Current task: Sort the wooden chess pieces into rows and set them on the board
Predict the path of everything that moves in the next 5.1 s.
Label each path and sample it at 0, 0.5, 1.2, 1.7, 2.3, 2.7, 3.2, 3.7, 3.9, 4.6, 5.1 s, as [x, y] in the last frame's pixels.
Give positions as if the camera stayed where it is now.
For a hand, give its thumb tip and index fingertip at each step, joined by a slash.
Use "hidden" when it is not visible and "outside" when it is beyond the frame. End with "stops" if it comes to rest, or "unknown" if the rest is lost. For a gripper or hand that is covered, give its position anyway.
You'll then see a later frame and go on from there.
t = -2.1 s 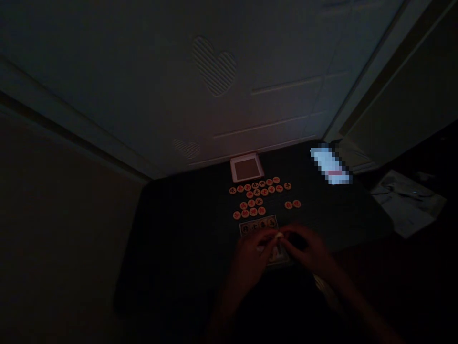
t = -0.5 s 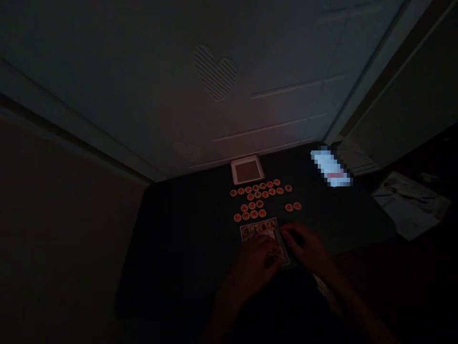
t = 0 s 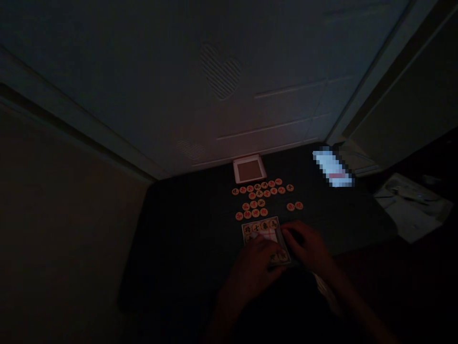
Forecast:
round wooden chess piece: [261, 203] [261, 203] [261, 203] [261, 203] [261, 203] [261, 203] [262, 203] [273, 206] [274, 207] [277, 207] [286, 224]
left hand: [282, 272]/[284, 256] [281, 270]/[285, 257] [261, 274]/[260, 253] [260, 268]/[261, 252] [258, 268]/[260, 253] [259, 268]/[261, 256] [260, 271]/[259, 258] [260, 270]/[257, 270] [260, 271]/[256, 267] [250, 264]/[251, 255] [247, 260]/[249, 254]
right hand: [286, 233]/[280, 232] [286, 233]/[281, 231] [285, 244]/[279, 240] [272, 264]/[261, 260] [271, 266]/[262, 264] [277, 240]/[270, 239] [278, 213]/[259, 207] [281, 212]/[272, 208] [279, 212]/[273, 210] [280, 213]/[275, 208] [286, 230]/[282, 221]

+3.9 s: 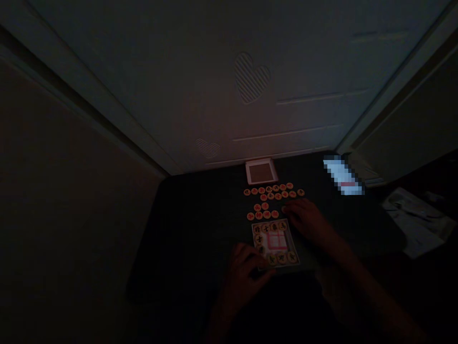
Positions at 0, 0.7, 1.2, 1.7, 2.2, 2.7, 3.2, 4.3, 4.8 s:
round wooden chess piece: [285, 209] [289, 209] [297, 226] [288, 232] [288, 231] [288, 234] [281, 241] hidden hidden
left hand: [271, 271]/[267, 266] [261, 263]/[263, 255] [259, 259]/[261, 253] [259, 258]/[261, 253] [261, 259]/[262, 254] [260, 258]/[261, 253] [260, 258]/[261, 253] [260, 255]/[263, 255] [260, 252]/[262, 252]
right hand: [290, 215]/[284, 212] [291, 215]/[287, 211] [298, 232]/[293, 224] [292, 235]/[288, 230] [295, 233]/[287, 229] [292, 235]/[290, 235] [281, 243]/[278, 243] [287, 252]/[281, 247] [287, 259]/[281, 248]

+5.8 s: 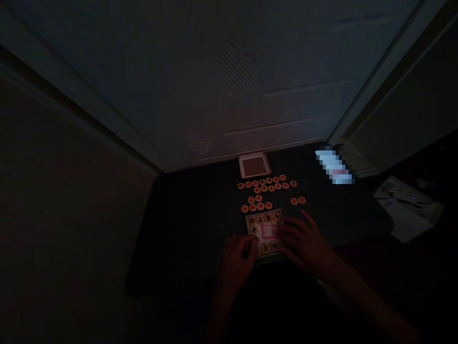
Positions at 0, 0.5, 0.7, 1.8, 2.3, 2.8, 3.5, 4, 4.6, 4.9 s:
round wooden chess piece: [264, 189] [264, 189] [264, 189] [264, 189] [264, 189] [264, 192] [264, 192] [280, 220] hidden hidden
right hand: [282, 248]/[274, 239] [285, 249]/[274, 241] [286, 249]/[276, 242] [284, 246]/[275, 239] [266, 193]/[261, 190] [267, 196]/[263, 197] [266, 196]/[264, 196] [283, 223]/[278, 216] [274, 233]/[271, 229] [276, 231]/[274, 227]

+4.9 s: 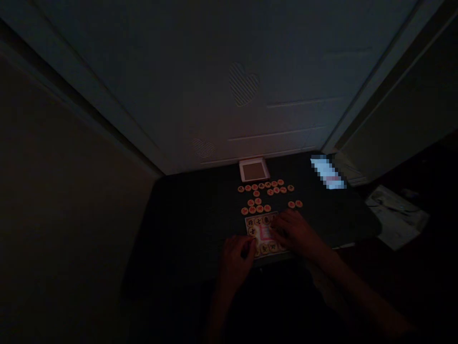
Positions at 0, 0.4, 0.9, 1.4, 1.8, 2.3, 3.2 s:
left hand: [254, 243]/[254, 242] [254, 243]/[255, 242] [254, 243]/[255, 242] [253, 243]/[255, 243] [254, 242]/[254, 243] [253, 242]/[254, 243] [248, 240]/[244, 230]
right hand: [275, 232]/[273, 229] [273, 235]/[269, 231] [277, 239]/[272, 230] [284, 233]/[279, 228] [289, 227]/[284, 222] [290, 225]/[286, 223] [293, 224]/[287, 222]

